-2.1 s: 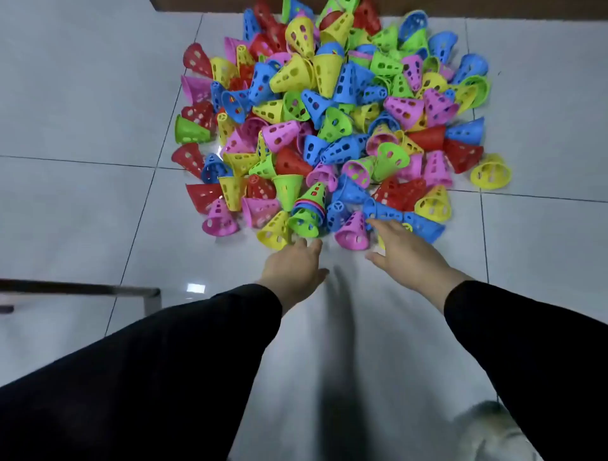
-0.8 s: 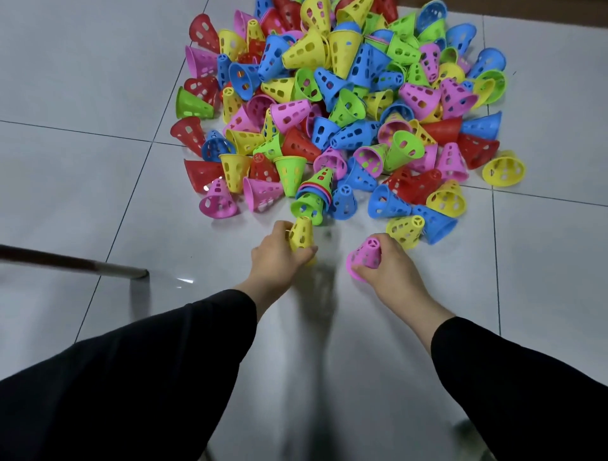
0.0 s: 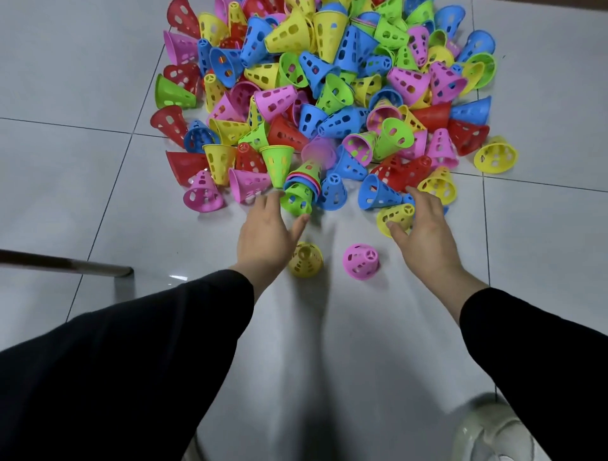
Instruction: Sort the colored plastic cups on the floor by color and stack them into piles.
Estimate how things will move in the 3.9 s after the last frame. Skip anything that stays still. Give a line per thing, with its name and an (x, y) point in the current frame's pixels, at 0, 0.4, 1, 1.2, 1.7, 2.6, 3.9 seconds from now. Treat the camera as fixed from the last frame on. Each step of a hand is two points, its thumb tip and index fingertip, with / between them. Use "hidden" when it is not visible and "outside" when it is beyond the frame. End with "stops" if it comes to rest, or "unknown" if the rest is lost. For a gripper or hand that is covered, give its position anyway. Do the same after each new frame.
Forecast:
green plastic cup: (296, 199) (300, 191) (292, 195) (288, 202) (306, 243) (326, 271) (326, 271)
yellow plastic cup: (395, 220) (385, 222) (394, 218) (399, 220) (367, 265) stops
blue plastic cup: (378, 194) (378, 194) (378, 194) (378, 194) (378, 194) (382, 197) (325, 224)
blue plastic cup: (425, 212) (425, 212) (425, 212) (425, 212) (425, 212) (416, 209) (386, 238)
left hand: (308, 212)/(281, 192) (317, 192)/(281, 181) (305, 185)/(273, 185) (299, 193)/(280, 197) (315, 264)/(289, 229) (377, 211)/(375, 174) (347, 238)/(324, 208)
right hand: (390, 221)/(409, 190) (388, 227)/(394, 204) (397, 216)/(406, 194) (405, 215)/(414, 191) (370, 264)/(375, 238) (413, 225)/(430, 198) (374, 251)/(395, 227)

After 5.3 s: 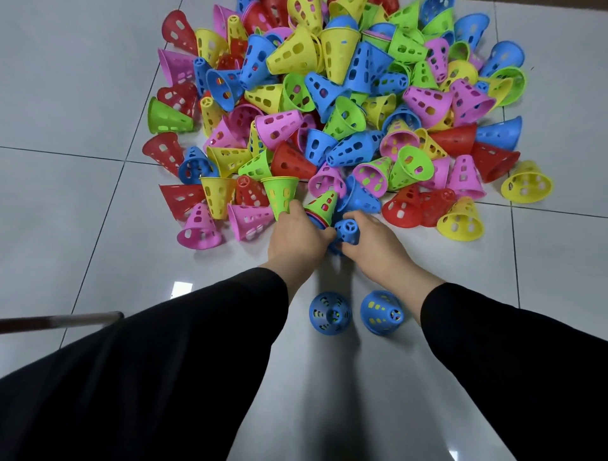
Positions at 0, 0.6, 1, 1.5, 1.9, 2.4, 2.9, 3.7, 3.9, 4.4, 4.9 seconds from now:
green-topped stack of nested cups: (321, 207) (320, 218) (309, 244) (338, 313) (333, 308) (318, 291) (316, 270) (316, 270) (316, 270) hidden hidden
blue plastic cup: (346, 233) (361, 240) (399, 270) (384, 324) (373, 310) (364, 293) (357, 280) (357, 280) (357, 280) hidden hidden
pink plastic cup: (249, 221) (249, 221) (249, 221) (249, 221) (249, 221) (249, 221) (249, 221) (246, 235) (284, 229) (325, 266) (325, 266)
blue plastic cup: (358, 198) (358, 198) (358, 198) (358, 198) (358, 198) (358, 198) (358, 198) (370, 196) (376, 209) (353, 270) (356, 279)
yellow plastic cup: (461, 221) (461, 221) (461, 221) (461, 221) (461, 221) (461, 221) (461, 221) (461, 221) (461, 221) (461, 221) (447, 221)
left hand: (331, 229)/(302, 214) (330, 236)/(310, 226) (336, 272)/(306, 244) (348, 338)/(329, 303) (347, 331)/(320, 295) (325, 302)/(309, 276) (248, 226)/(232, 222) (255, 207)/(231, 211) (301, 243)/(272, 211) (318, 277)/(319, 244) (334, 215)/(322, 194)
right hand: (341, 243)/(347, 215) (356, 245)/(364, 224) (392, 275)/(413, 259) (385, 329)/(395, 303) (378, 317)/(382, 297) (368, 302)/(374, 281) (359, 223)/(357, 184) (361, 219)/(369, 171) (370, 239)/(383, 188) (359, 293)/(371, 264) (435, 215)/(453, 200)

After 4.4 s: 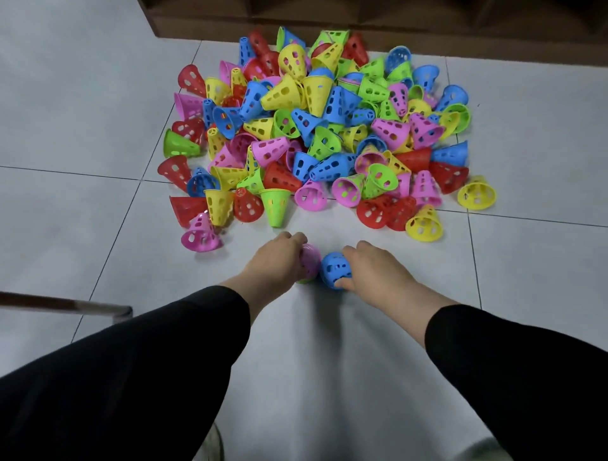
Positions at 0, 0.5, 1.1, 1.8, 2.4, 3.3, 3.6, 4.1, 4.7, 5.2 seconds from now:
red plastic cup: (373, 212) (373, 212) (387, 203) (347, 202) (308, 257) (327, 248) stops
yellow plastic cup: (424, 224) (412, 223) (422, 227) (409, 209) (351, 269) (362, 254) (362, 254) (362, 254) hidden hidden
green cup with yellow cup inside: (275, 205) (275, 205) (275, 205) (275, 205) (275, 205) (281, 198) (279, 214) (284, 195) (301, 230) (321, 240)
red plastic cup: (401, 213) (401, 213) (401, 213) (401, 213) (401, 213) (396, 215) (397, 222) (399, 206) (362, 255) (361, 255)
left hand: (302, 267)/(303, 241) (314, 215)/(305, 200) (388, 210)/(379, 199) (359, 184)/(349, 189) (317, 268)/(307, 244) (292, 195)/(275, 183) (286, 211)/(266, 202) (298, 209)/(274, 211) (313, 233)/(294, 228) (317, 256)/(331, 206)
right hand: (337, 280)/(347, 257) (396, 214)/(410, 202) (416, 216)/(445, 210) (402, 218)/(402, 207) (345, 278)/(354, 252) (391, 215)/(403, 198) (396, 223)/(406, 207) (394, 205)/(412, 183) (359, 262)/(368, 229) (367, 257)/(368, 229)

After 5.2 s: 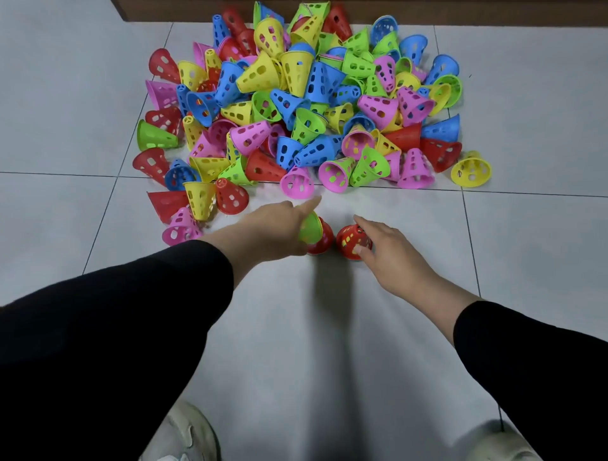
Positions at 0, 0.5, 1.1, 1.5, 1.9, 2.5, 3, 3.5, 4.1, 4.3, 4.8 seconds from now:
green cup with yellow cup inside: (310, 228) (326, 230) (318, 236) (318, 236) (318, 236) hidden hidden hidden hidden hidden hidden
pink plastic cup: (297, 183) (297, 183) (308, 175) (296, 185) (304, 193) (319, 223) (298, 208) (298, 208) (298, 208) (298, 208) hidden
green plastic cup: (370, 167) (370, 167) (369, 172) (382, 180) (375, 198) (351, 232) (338, 210) (338, 210) (338, 210) (338, 210) hidden
red plastic cup: (263, 167) (263, 167) (263, 167) (263, 167) (263, 167) (263, 167) (263, 167) (265, 162) (266, 156) (282, 168) (302, 205)
green cup with pink cup inside: (336, 174) (336, 174) (336, 174) (336, 174) (336, 174) (336, 174) (336, 174) (336, 177) (356, 137) (346, 166) (341, 213)
left hand: (305, 245)/(317, 192) (340, 236)/(334, 189) (318, 172)/(292, 170) (310, 192)/(287, 176) (319, 198)/(302, 177) (320, 221)/(311, 207) (291, 179)/(285, 170) (270, 180)/(280, 168) (275, 172)/(264, 148) (294, 177)/(281, 150) (306, 206)/(289, 183)
right hand: (357, 243)/(357, 214) (366, 207)/(374, 184) (363, 184)/(376, 185) (369, 174)/(388, 172) (367, 213)/(368, 176) (354, 237)/(357, 212) (348, 162)/(355, 174) (323, 153)/(339, 169) (344, 144)/(357, 133) (330, 184)/(354, 148) (332, 225)/(348, 196)

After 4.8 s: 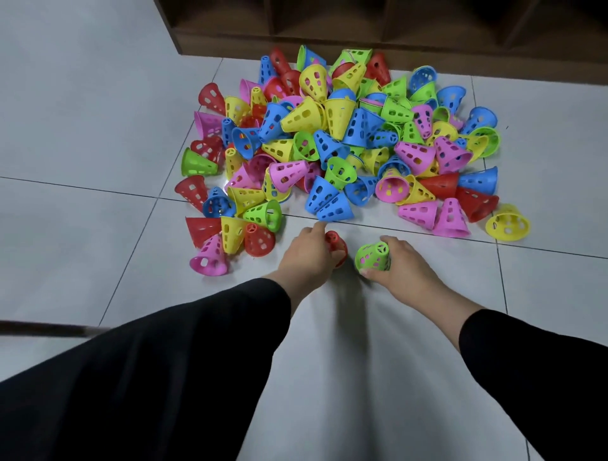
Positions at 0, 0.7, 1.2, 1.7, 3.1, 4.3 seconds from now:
red plastic cup: (335, 247) (322, 244) (322, 244) (322, 244) hidden hidden
pink plastic cup: (210, 257) (217, 255) (227, 253) (260, 209) (326, 257) (326, 257)
red plastic cup: (258, 240) (258, 240) (253, 246) (314, 195) hidden (366, 254)
yellow plastic cup: (233, 234) (233, 234) (233, 234) hidden (248, 232) (301, 224)
green plastic cup: (264, 215) (264, 215) (264, 215) hidden (258, 210) (379, 186)
left hand: (339, 249)/(323, 223) (203, 246)/(193, 244) (228, 256)/(215, 243) (268, 211)/(251, 195) (248, 253)/(249, 217) (317, 232)/(296, 199)
right hand: (364, 270)/(380, 241) (256, 245)/(251, 218) (259, 247)/(254, 232) (315, 205)/(320, 176) (261, 221)/(254, 211) (362, 184)/(386, 158)

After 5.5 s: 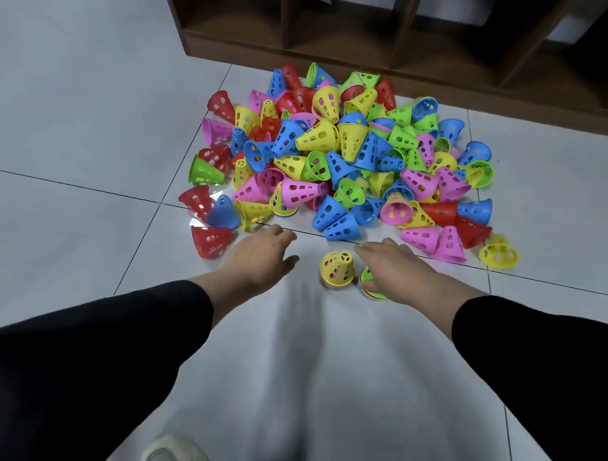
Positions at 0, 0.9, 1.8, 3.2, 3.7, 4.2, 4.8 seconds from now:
red plastic cup: (211, 241) (225, 243) (312, 229) (339, 272) stops
blue plastic cup: (343, 228) (342, 227) (403, 261) (370, 284) stops
blue plastic cup: (328, 213) (328, 213) (328, 213) (328, 213) (335, 225) (333, 231) (340, 255)
pink plastic cup: (421, 239) (421, 239) (421, 239) (421, 239) (421, 239) (413, 236) (405, 264)
left hand: (298, 256)/(294, 233) (222, 253)/(213, 234) (339, 230)/(322, 199) (370, 247)/(359, 232) (334, 240)/(336, 203) (336, 245)/(320, 232) (330, 260)/(330, 238)
right hand: (364, 277)/(361, 253) (353, 231)/(358, 234) (403, 282)/(416, 240) (398, 257)/(402, 246) (434, 251)/(422, 236) (416, 253)/(418, 228) (389, 280)/(401, 238)

